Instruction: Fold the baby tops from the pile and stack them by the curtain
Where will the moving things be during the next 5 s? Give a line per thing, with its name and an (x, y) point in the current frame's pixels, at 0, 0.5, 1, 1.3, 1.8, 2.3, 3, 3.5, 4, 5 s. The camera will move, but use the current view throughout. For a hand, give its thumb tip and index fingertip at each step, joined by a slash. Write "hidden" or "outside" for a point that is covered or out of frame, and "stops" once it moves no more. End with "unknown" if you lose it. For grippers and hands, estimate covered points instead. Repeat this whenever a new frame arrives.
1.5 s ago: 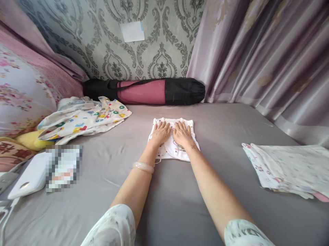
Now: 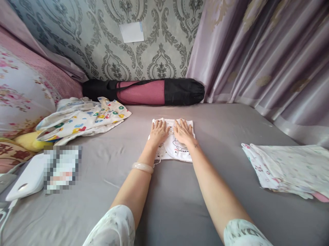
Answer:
left hand: (169, 127)/(165, 121) (165, 126)/(163, 121) (165, 128)/(164, 124) (166, 139)/(165, 130) (168, 150)/(167, 140) (166, 164)/(165, 149) (156, 165)/(155, 167) (157, 157)/(157, 150) (150, 161)/(151, 163) (148, 157)/(152, 155)
right hand: (175, 127)/(176, 121) (170, 129)/(169, 122) (168, 130)/(168, 124) (174, 142)/(172, 133) (173, 151)/(170, 141) (169, 165)/(165, 151) (185, 159)/(180, 148) (194, 162)/(190, 156) (201, 162)/(192, 161) (202, 158)/(192, 159)

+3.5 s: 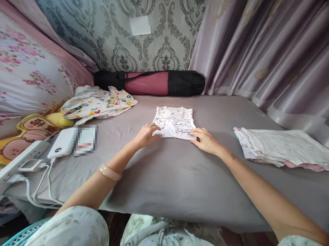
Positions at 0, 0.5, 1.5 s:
left hand: (161, 134)/(161, 130) (155, 137)/(156, 140) (154, 133)/(157, 134)
right hand: (192, 139)/(189, 136) (198, 139)/(190, 140) (199, 136)/(190, 138)

